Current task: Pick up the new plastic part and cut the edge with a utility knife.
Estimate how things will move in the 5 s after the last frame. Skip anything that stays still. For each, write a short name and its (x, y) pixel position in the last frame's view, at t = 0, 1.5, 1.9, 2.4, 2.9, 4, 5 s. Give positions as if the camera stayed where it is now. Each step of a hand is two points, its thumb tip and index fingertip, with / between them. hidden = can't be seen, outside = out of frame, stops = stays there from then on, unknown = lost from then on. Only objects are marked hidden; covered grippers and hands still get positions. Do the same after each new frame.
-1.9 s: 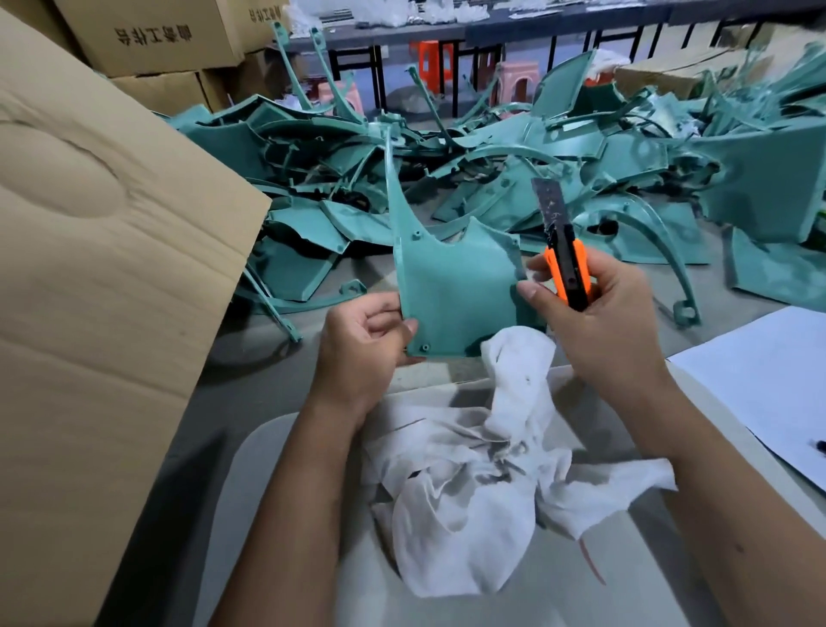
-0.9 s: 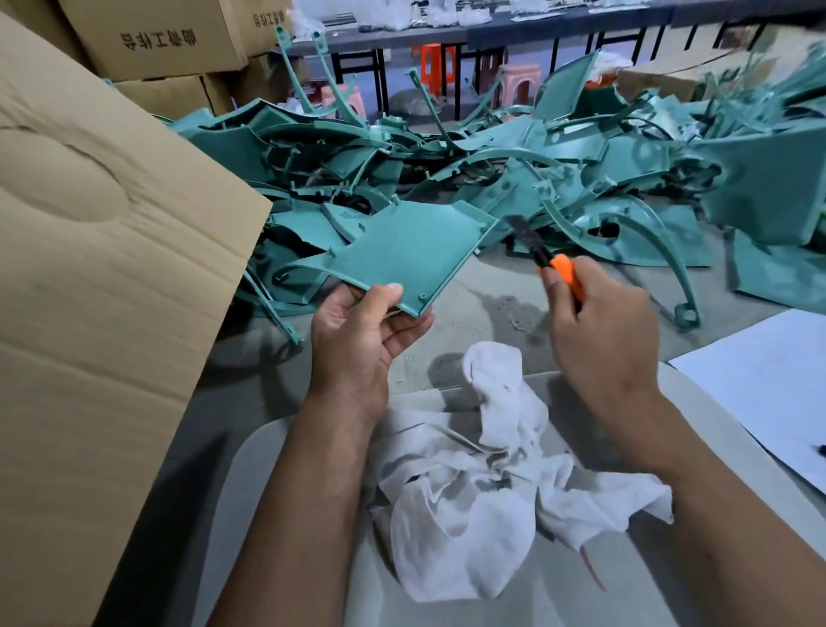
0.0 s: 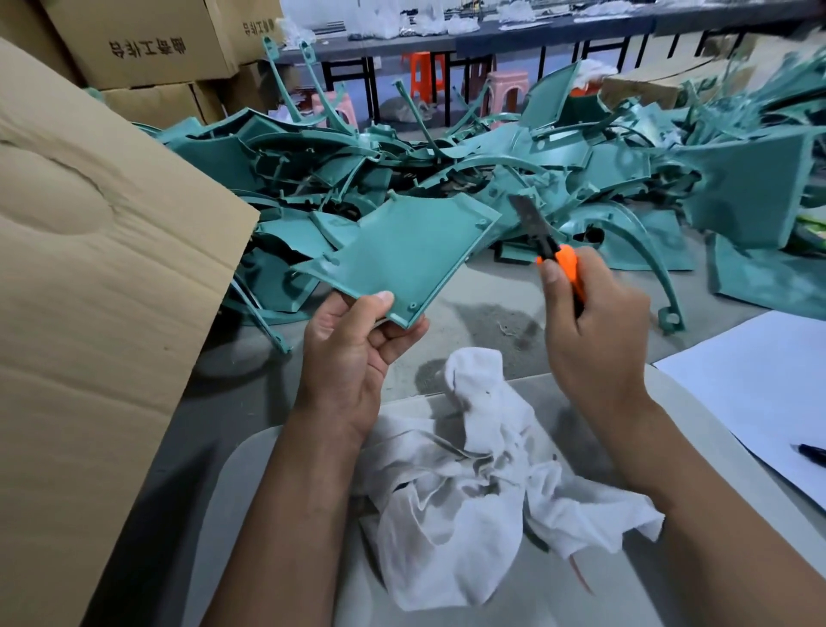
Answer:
teal plastic part with curved arm: (407, 252) (428, 247) (466, 264) (391, 290) (400, 306) (419, 286) (443, 305)
orange utility knife: (561, 264) (547, 270) (607, 257) (517, 326) (516, 311) (495, 288) (530, 292)
left hand: (390, 299)/(397, 280) (405, 300)/(419, 298) (406, 315)/(422, 280) (332, 301)/(356, 292) (349, 310)/(373, 311) (369, 287)/(376, 291) (423, 317)/(419, 324)
right hand: (554, 261)/(562, 298) (544, 265)/(554, 297) (604, 249)/(608, 296) (489, 313)/(530, 349) (489, 304)/(516, 345) (498, 298)/(490, 276) (534, 298)/(524, 273)

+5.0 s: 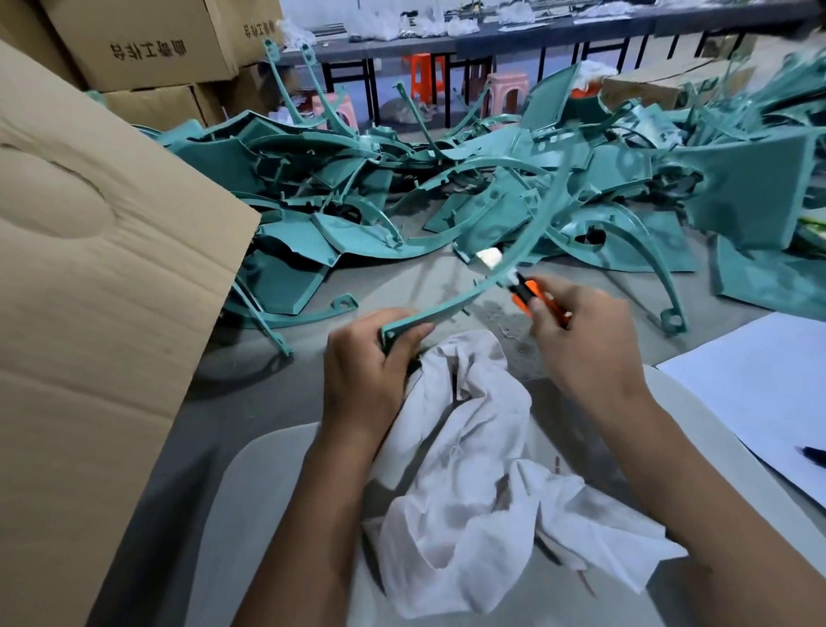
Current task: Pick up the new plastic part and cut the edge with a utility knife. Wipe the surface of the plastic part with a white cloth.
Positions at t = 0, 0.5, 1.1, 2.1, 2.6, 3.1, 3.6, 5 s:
teal plastic part with curved arm: (445, 308) (435, 276) (449, 311) (357, 302) (341, 282) (402, 287) (472, 291) (498, 306)
orange utility knife: (532, 295) (433, 319) (575, 258) (539, 336) (565, 352) stops
white cloth: (478, 481) (478, 481) (478, 481) (478, 481) (471, 387) (427, 327) (548, 269) (561, 293)
left hand: (425, 320)/(421, 326) (417, 318)/(394, 358) (435, 326)/(406, 355) (345, 298)/(353, 290) (333, 294)/(336, 284) unknown
right hand: (536, 300)/(526, 275) (442, 326)/(432, 309) (583, 267)/(570, 266) (480, 354)/(482, 312) (450, 354)/(444, 337) (466, 296)/(430, 285) (548, 277)/(553, 269) (549, 265)/(529, 264)

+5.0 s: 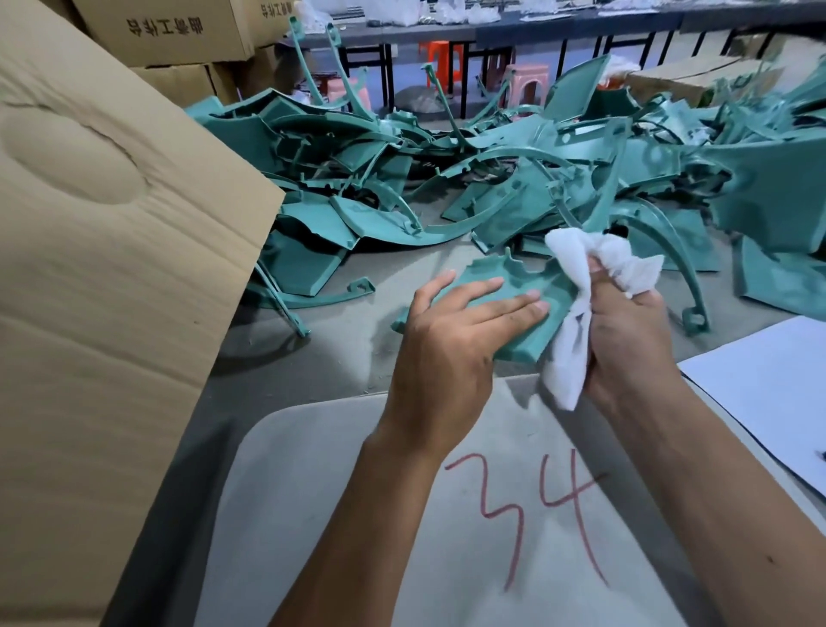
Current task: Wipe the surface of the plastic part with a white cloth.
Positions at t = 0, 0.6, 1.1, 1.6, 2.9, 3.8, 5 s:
teal plastic part with curved arm: (523, 295) (492, 293) (423, 332) (408, 311) (458, 338) (471, 344) (457, 311)
white cloth: (587, 284) (589, 283) (502, 301) (599, 263) (640, 255) (595, 274) (562, 273)
left hand: (482, 323)/(531, 299) (442, 325)/(477, 287) (393, 275)/(393, 312) (348, 249)/(344, 298) (418, 301)/(440, 321) (426, 304)/(451, 325) (386, 286)/(415, 309)
right hand: (576, 256)/(554, 255) (581, 256)/(573, 267) (516, 298)/(523, 315) (623, 260)/(612, 272) (601, 244)/(600, 230) (525, 263)/(510, 264) (540, 260)/(493, 262)

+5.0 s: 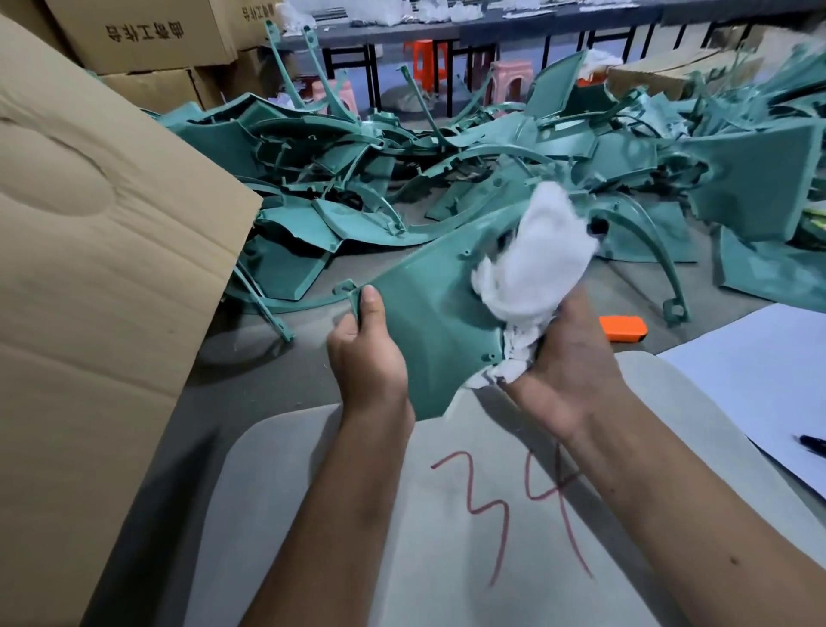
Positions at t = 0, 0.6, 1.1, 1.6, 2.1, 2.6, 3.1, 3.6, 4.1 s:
teal plastic part with curved arm: (439, 310) (395, 296) (455, 347) (452, 338) (426, 363) (343, 298) (436, 287) (478, 255) (532, 386)
white cloth: (536, 269) (524, 278) (506, 291) (538, 266) (455, 314) (421, 366) (554, 302) (520, 306) (598, 360)
left hand: (366, 287)/(396, 310) (332, 287)/(362, 292) (397, 291)/(386, 277) (371, 271)/(385, 326) (322, 283)/(353, 311) (254, 302)/(277, 311) (348, 290)/(373, 283) (417, 280)/(435, 294) (420, 273)/(477, 329)
right hand: (514, 257)/(467, 260) (529, 274)/(524, 254) (512, 276)/(508, 328) (522, 278)/(494, 278) (446, 322)/(443, 308) (424, 355)/(408, 322) (566, 283)/(568, 289) (530, 281)/(532, 308) (543, 313)/(544, 342)

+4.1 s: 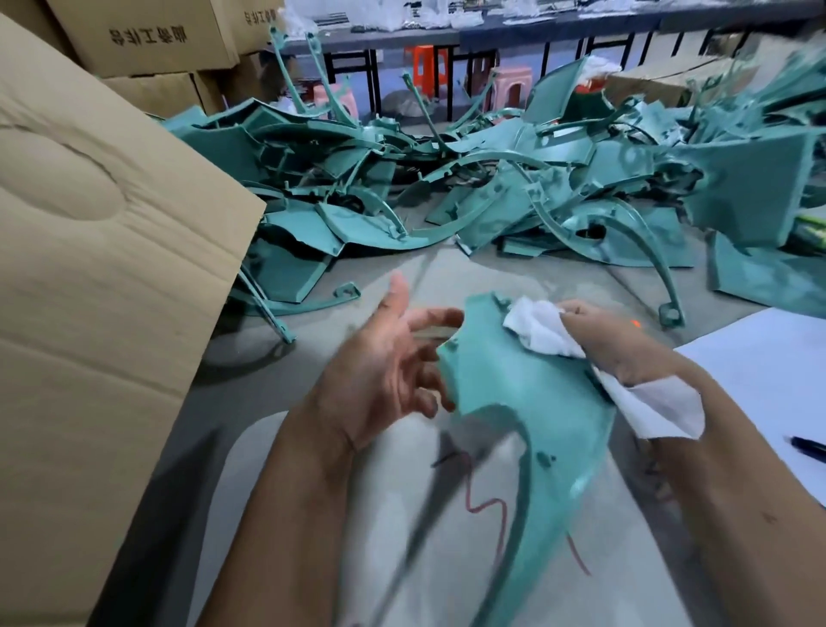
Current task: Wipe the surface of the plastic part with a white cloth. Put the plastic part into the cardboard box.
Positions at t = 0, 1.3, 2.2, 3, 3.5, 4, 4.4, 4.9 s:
teal plastic part with curved arm: (529, 388) (354, 304) (290, 300) (426, 217) outside hidden hidden hidden
white cloth: (594, 362) (443, 365) (545, 415) (565, 436) stops
left hand: (420, 276)/(475, 331) (332, 308)/(301, 305) (247, 330)/(259, 332) (402, 215)/(415, 223) unknown
right hand: (540, 316)/(541, 344) (440, 348)/(462, 378) (533, 390)/(478, 386) (501, 259)/(503, 272) outside/(308, 21) unknown

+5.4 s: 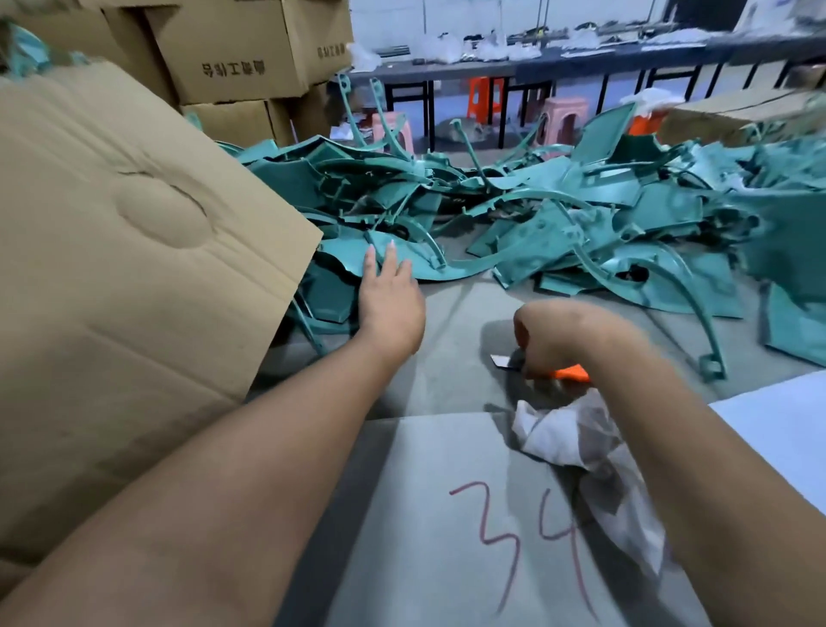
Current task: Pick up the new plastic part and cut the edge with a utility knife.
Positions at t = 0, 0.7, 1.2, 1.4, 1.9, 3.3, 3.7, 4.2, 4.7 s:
orange utility knife: (568, 372) (576, 303) (508, 353) (484, 364) (506, 354) (488, 377) (510, 355) (532, 343) (531, 346)
teal plastic part with curved arm: (381, 256) (448, 199) (414, 325) (419, 331) (430, 340) (425, 347) (441, 338) (448, 342) (450, 339)
left hand: (405, 302)/(403, 281) (399, 176)/(389, 165) (364, 329)/(382, 317) (380, 343)/(398, 339) (406, 368)/(422, 355) (403, 356)/(417, 354) (434, 350)/(441, 348) (447, 356)/(459, 354) (431, 356)/(441, 344)
right hand: (533, 370)/(536, 362) (535, 306)/(554, 276) (508, 338)/(514, 357) (491, 349)/(500, 362) (506, 337)/(523, 362) (490, 350)/(511, 373) (515, 332)/(524, 359) (532, 321)/(540, 353) (531, 324)/(542, 354)

